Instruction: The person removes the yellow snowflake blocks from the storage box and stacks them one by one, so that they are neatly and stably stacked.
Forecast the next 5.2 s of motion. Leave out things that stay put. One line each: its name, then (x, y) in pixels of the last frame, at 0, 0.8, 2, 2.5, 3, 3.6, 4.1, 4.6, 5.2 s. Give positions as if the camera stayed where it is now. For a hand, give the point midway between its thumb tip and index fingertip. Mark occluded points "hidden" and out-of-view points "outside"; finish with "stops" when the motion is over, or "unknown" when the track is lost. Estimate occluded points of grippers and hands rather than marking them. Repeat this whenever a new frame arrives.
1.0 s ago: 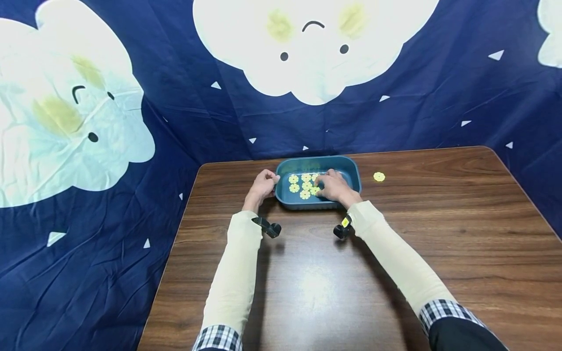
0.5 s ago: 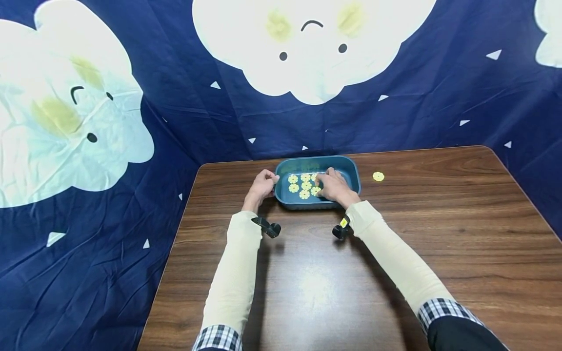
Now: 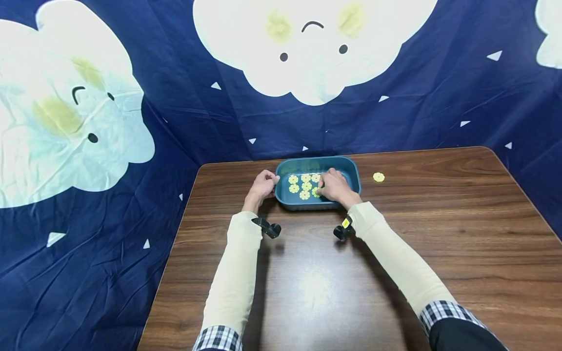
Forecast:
yellow snowflake block: (316, 192) (314, 184) (323, 174) (334, 169) (347, 166) (363, 165) (375, 168) (378, 174) (378, 176)
right hand: (312, 191) (309, 182) (320, 172) (331, 167) (345, 164) (362, 164) (374, 167) (378, 171) (378, 174)

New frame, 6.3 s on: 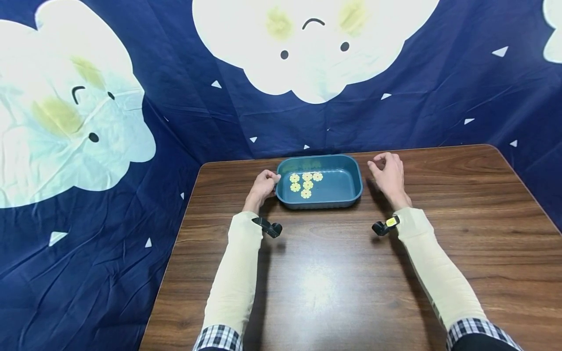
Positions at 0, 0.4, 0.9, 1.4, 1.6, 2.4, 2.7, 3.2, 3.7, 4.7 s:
right hand: (367, 161) (352, 160) (331, 166) (315, 175) (310, 178) (302, 188) (299, 191) (297, 194) (297, 194) (300, 189)

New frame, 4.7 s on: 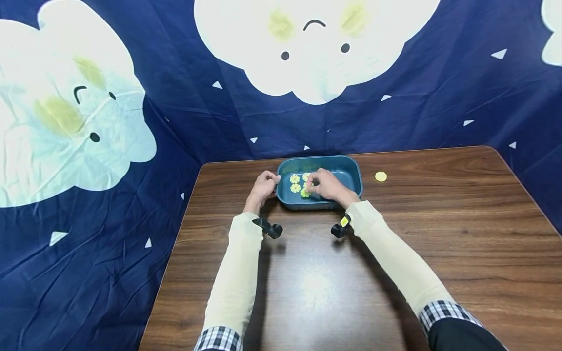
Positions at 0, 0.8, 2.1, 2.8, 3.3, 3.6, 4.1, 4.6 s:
yellow snowflake block: (306, 192) (316, 182) (354, 163) (375, 166) (381, 173) stops
right hand: (300, 190) (313, 180) (353, 161) (375, 165) (382, 171) (381, 173) (381, 174) (387, 169)

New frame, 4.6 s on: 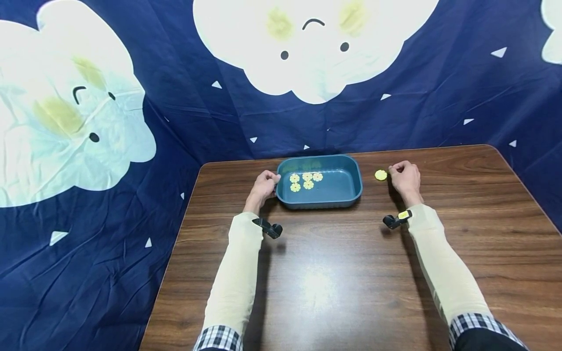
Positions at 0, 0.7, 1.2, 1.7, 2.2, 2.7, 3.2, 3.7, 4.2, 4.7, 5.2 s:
right hand: (387, 168) (376, 158) (359, 156) (343, 160) (327, 168) (315, 175) (313, 176) (310, 177) (312, 182) (315, 183) (313, 178)

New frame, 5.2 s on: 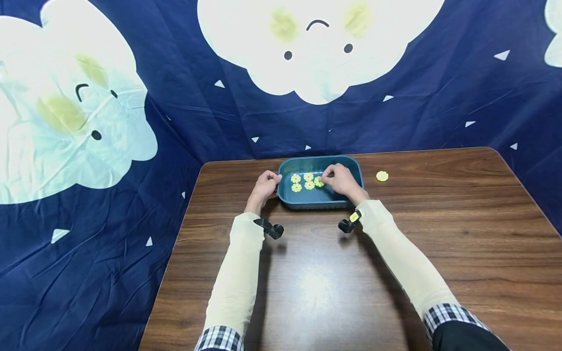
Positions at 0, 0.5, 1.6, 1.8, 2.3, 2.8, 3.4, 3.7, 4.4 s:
yellow snowflake block: (320, 181) (321, 177) (335, 165) (340, 163) (353, 160) (364, 160) (375, 164) (379, 168) (381, 174)
right hand: (315, 179) (318, 174) (333, 162) (339, 160) (353, 158) (363, 159) (374, 162) (379, 166) (382, 172)

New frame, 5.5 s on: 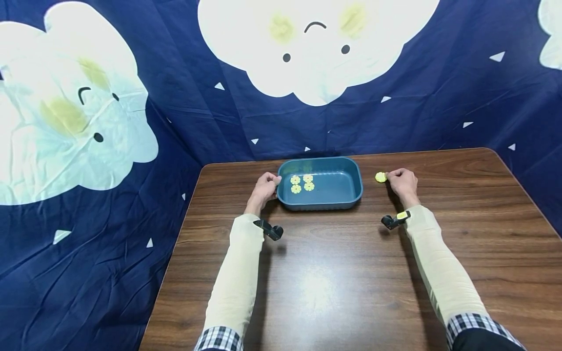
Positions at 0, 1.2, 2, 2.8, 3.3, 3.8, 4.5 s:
right hand: (384, 175) (363, 161) (328, 166) (310, 177) (304, 185) stops

